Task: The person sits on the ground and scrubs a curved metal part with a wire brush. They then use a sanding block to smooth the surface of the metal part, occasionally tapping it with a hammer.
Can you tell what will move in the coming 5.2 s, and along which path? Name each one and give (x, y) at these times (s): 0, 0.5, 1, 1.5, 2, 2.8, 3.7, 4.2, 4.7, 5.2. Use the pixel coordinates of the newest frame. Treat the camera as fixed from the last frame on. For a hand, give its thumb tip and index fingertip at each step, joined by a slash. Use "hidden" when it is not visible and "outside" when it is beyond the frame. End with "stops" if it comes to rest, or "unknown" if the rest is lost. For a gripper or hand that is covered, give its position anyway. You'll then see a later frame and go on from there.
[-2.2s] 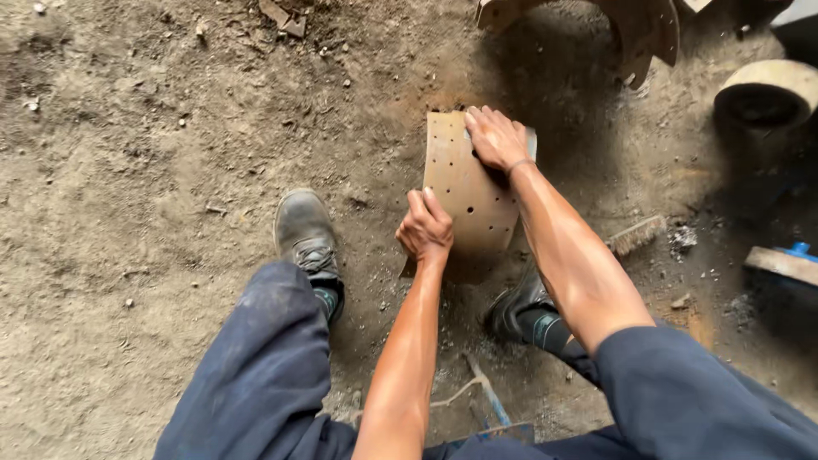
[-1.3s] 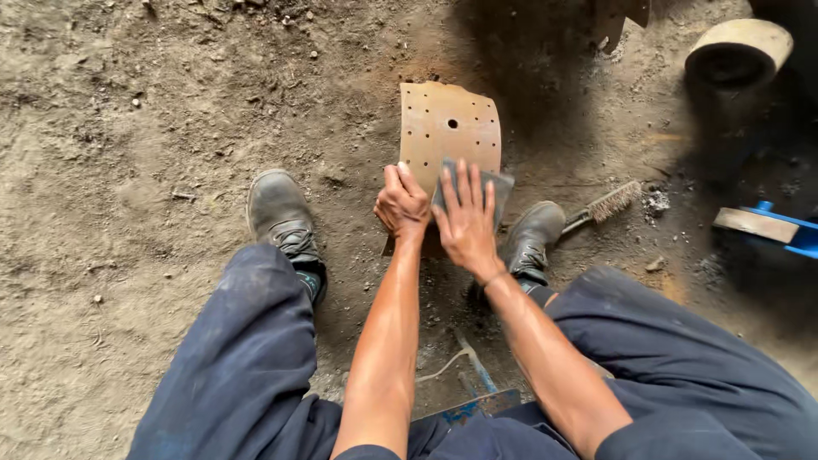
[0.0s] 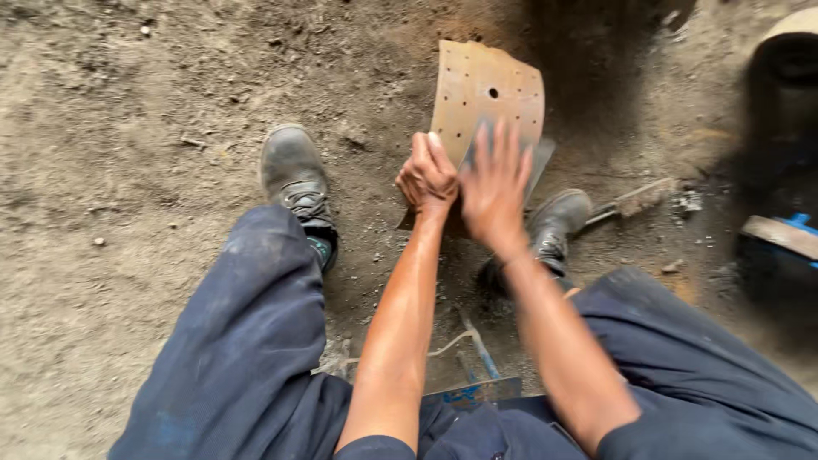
rusty curved perforated metal brake shoe: (483, 128) (486, 147) (492, 151) (492, 130) (486, 131) (491, 130) (486, 159) (475, 152) (473, 135) (472, 144)
gray folded sandpaper pad: (507, 162) (490, 77) (482, 81) (494, 155) (489, 156) (487, 142) (516, 95) (499, 103) (489, 182) (510, 137)
left hand: (434, 136)/(433, 147) (439, 141)/(440, 151) (429, 149)/(415, 127) (400, 140)/(397, 124) (401, 141)/(395, 125) (406, 141)/(399, 125) (428, 139)/(412, 142) (407, 139)/(403, 145) (398, 137)/(400, 139) (397, 140)/(399, 144)
right hand: (470, 166)/(488, 124) (458, 79)/(458, 48) (456, 92)/(455, 60) (451, 165)/(464, 124) (451, 165)/(465, 123) (453, 152)/(468, 111) (471, 79)/(476, 60) (464, 112)/(468, 80) (451, 189)/(470, 148) (463, 155)/(482, 116)

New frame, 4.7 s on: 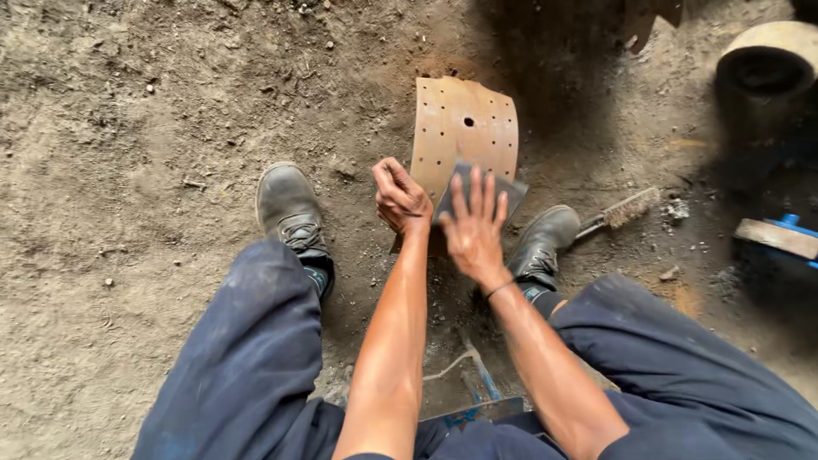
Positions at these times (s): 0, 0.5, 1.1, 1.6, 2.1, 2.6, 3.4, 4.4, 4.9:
rusty curved perforated metal brake shoe: (464, 153) (464, 162) (460, 166) (466, 166) (464, 157) (463, 149) (469, 159) (463, 166) (469, 171)
gray folded sandpaper pad: (482, 197) (499, 154) (493, 115) (495, 100) (494, 157) (482, 196) (490, 128) (482, 147) (480, 97)
right hand: (446, 205)/(462, 166) (456, 173)/(471, 136) (463, 133)/(462, 103) (469, 96)/(465, 70) (456, 180)/(463, 147) (450, 206)/(470, 165) (458, 146)/(465, 110) (457, 164)/(457, 131) (459, 105)/(458, 81)

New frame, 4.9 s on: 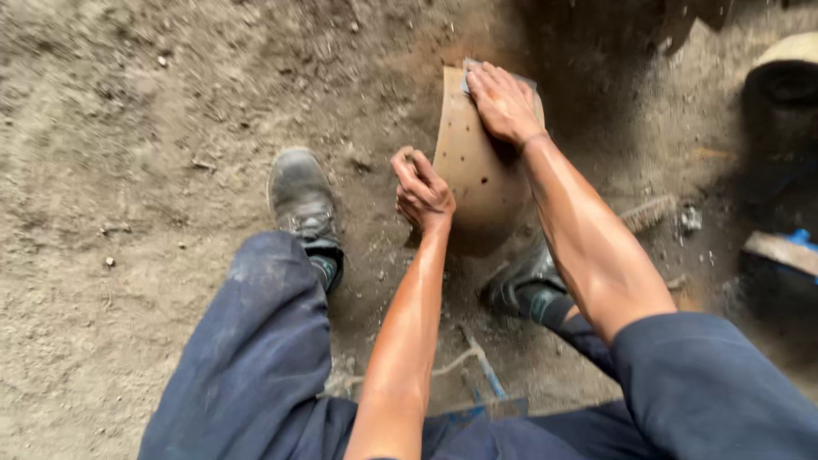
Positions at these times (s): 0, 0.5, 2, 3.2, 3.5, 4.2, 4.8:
rusty curved perforated metal brake shoe: (487, 161) (484, 158) (480, 155) (476, 170) (479, 152) (479, 144) (484, 148)
gray folded sandpaper pad: (497, 86) (485, 84) (482, 118) (499, 101) (492, 206) (496, 173) (498, 194)
left hand: (416, 151)/(410, 148) (411, 152)/(404, 147) (386, 159)/(385, 146) (399, 152)/(387, 152) (397, 155)/(389, 155) (399, 156)/(396, 156) (403, 153)/(399, 156)
right hand: (476, 94)/(475, 69) (459, 84)/(463, 57) (448, 140)/(451, 103) (475, 102)/(473, 84) (449, 224)/(470, 182) (460, 191)/(476, 152) (468, 206)/(483, 181)

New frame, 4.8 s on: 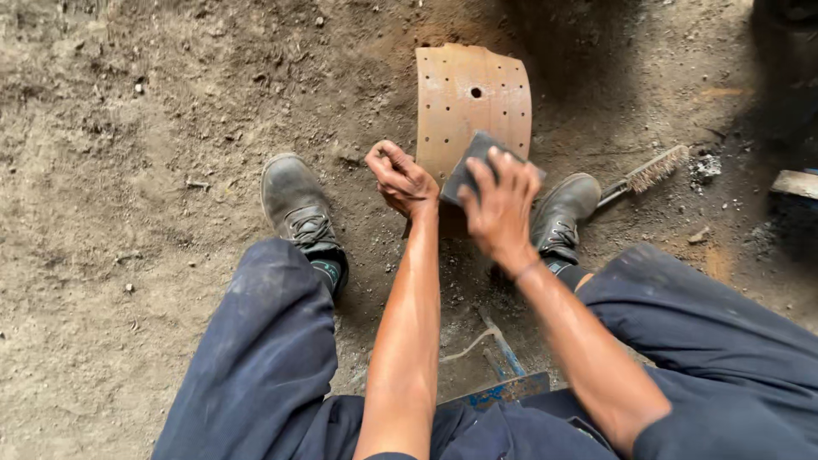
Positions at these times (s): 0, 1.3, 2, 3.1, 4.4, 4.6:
gray folded sandpaper pad: (491, 174) (506, 137) (501, 144) (500, 117) (496, 63) (505, 128)
left hand: (387, 143)/(387, 145) (384, 137)/(384, 140) (386, 130)/(386, 132) (388, 124)/(389, 129) (401, 119)/(399, 126) (399, 120)/(398, 127)
right hand: (461, 190)/(474, 161) (464, 132)/(469, 98) (466, 131)/(486, 85) (476, 107)/(488, 62) (482, 57)/(491, 27) (478, 145)/(501, 90)

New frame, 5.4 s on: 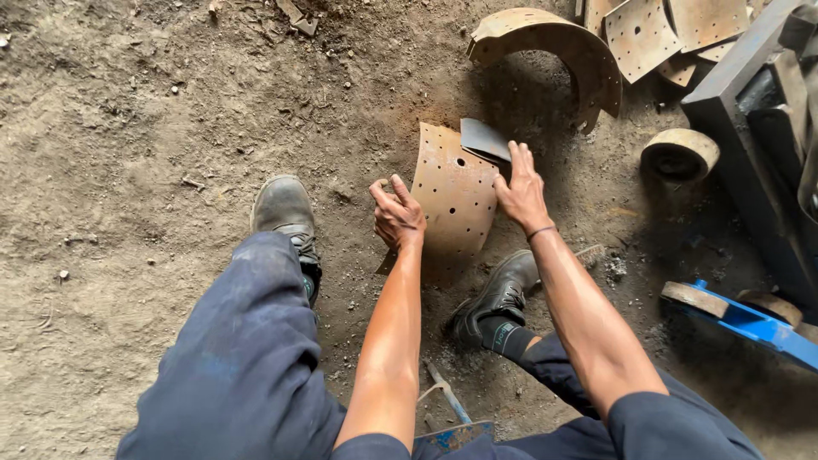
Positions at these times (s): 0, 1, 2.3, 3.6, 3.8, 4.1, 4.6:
rusty curved perforated metal brake shoe: (454, 192) (460, 197) (458, 198) (468, 195) (478, 186) (477, 194) (473, 187)
gray folded sandpaper pad: (486, 141) (492, 168) (462, 174) (466, 189) (468, 183) (466, 137) (465, 172)
left hand: (393, 175)/(385, 182) (403, 176)/(393, 183) (402, 178)/(393, 185) (398, 185)/(412, 196) (415, 209)/(422, 223) (423, 219)/(424, 229) (415, 221)/(417, 230)
right hand: (504, 175)/(516, 137) (532, 186)/(522, 152) (464, 206)/(469, 177) (440, 179)/(453, 150) (439, 176)/(455, 143) (445, 122)/(449, 102) (437, 162)/(445, 128)

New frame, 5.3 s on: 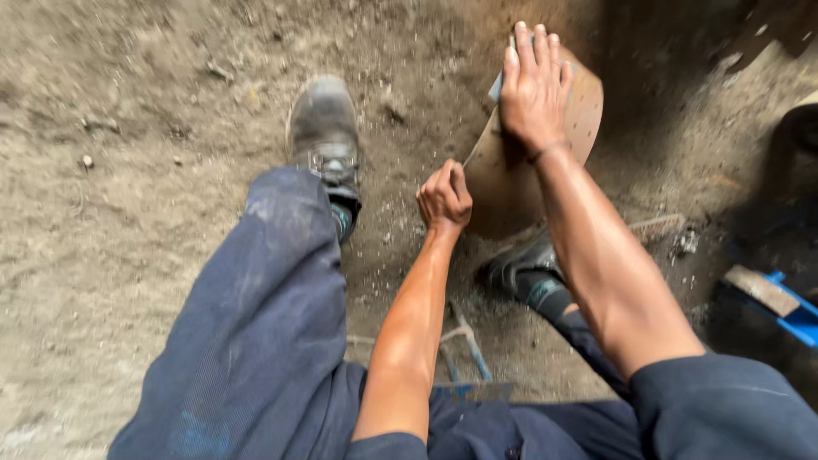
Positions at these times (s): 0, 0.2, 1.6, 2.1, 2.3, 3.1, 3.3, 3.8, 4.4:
rusty curved perforated metal brake shoe: (529, 143) (530, 147) (534, 139) (534, 140) (535, 142) (538, 141) (545, 129) (536, 147) (534, 152)
gray folded sandpaper pad: (521, 79) (529, 71) (542, 127) (544, 117) (547, 117) (551, 67) (540, 135) (552, 69) (541, 67)
right hand: (511, 61)/(524, 29) (512, 47)/(523, 19) (528, 174)/(547, 136) (525, 148)/(560, 90) (542, 147)/(565, 92) (523, 54)/(530, 23) (513, 156)/(517, 107) (522, 79)/(532, 37) (534, 82)/(537, 26)

